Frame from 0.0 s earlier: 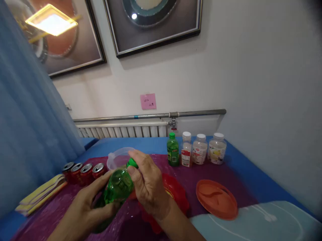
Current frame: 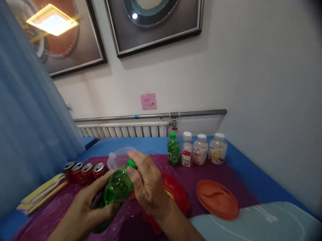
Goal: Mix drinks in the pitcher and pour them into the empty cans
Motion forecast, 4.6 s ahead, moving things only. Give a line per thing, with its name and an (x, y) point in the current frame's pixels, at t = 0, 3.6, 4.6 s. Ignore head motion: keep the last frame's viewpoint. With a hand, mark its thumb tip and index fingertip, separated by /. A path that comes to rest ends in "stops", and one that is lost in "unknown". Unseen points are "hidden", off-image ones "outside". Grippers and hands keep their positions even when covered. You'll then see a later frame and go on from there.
green plastic soda bottle: (114, 193) (88, 151) (88, 151)
green plastic soda bottle: (174, 150) (178, 149) (100, 166)
green bottle cap: (173, 135) (176, 126) (156, 156)
left hand: (121, 198)/(123, 172) (181, 155)/(175, 149) (93, 173)/(96, 160)
right hand: (130, 169)/(125, 151) (195, 137)/(198, 123) (148, 159)/(145, 151)

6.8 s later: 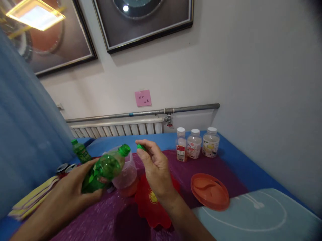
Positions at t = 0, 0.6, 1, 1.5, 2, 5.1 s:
green plastic soda bottle: (103, 171) (109, 192) (108, 197) (58, 193) (81, 147) (96, 146)
green bottle cap: (140, 147) (118, 161) (108, 172) (33, 161) (74, 131) (88, 139)
slim clear bottle with red label: (182, 146) (182, 146) (182, 146) (182, 146) (182, 146) (146, 156)
white cap of the red-label bottle: (181, 131) (181, 131) (181, 131) (181, 131) (181, 131) (136, 114)
left hand: (101, 183)/(103, 162) (113, 202)/(116, 177) (116, 203)/(111, 173) (68, 189)/(59, 167) (87, 139)/(80, 138) (152, 155)/(151, 148)
right hand: (139, 149)/(137, 142) (124, 166)/(119, 151) (117, 178)/(111, 158) (101, 196)/(109, 159) (117, 178)/(111, 163) (172, 145)/(171, 129)

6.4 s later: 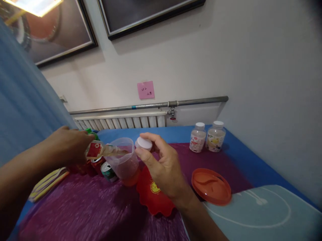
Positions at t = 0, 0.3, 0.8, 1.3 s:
slim clear bottle with red label: (100, 151) (104, 146) (105, 148) (104, 152)
left hand: (85, 158)/(91, 147) (91, 146)/(98, 141) (94, 148)/(100, 143) (108, 161)/(104, 146)

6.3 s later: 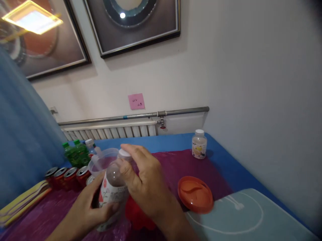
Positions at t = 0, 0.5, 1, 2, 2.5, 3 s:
clear bottle with pink fruit label: (114, 191) (93, 171) (81, 160) (93, 156) (91, 154) (94, 165)
white cap of the pink-label bottle: (125, 154) (129, 150) stops
right hand: (118, 160)/(117, 145) (123, 153)/(122, 144) (124, 154)/(123, 142) (125, 158)/(125, 141) (125, 158)/(125, 141) (124, 151)/(124, 143)

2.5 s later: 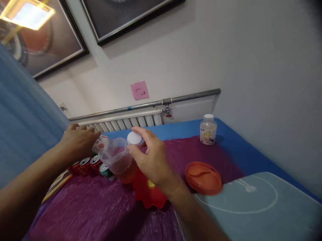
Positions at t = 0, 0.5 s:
clear bottle with pink fruit label: (100, 144) (103, 153)
left hand: (91, 145)/(98, 138) (107, 163)/(104, 149)

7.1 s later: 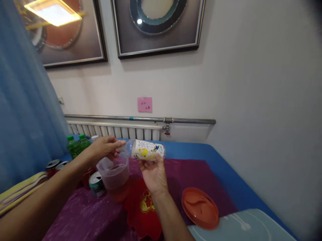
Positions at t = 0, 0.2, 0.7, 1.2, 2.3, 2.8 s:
clear bottle with yellow fruit label: (145, 150) (146, 150) (141, 150) (138, 149) (107, 142) (130, 156)
white cap of the yellow-label bottle: (120, 147) (109, 146) (101, 147) hidden hidden hidden
left hand: (129, 140)/(120, 146) (119, 136)/(111, 144) (104, 146)/(103, 141) (129, 153)/(127, 140) (114, 145)/(102, 151) (121, 163)/(121, 146)
right hand: (156, 151)/(152, 150) (156, 151)/(153, 150) (149, 150)/(153, 144) (138, 151)/(148, 141) (137, 154)/(142, 144) (120, 169)/(143, 141)

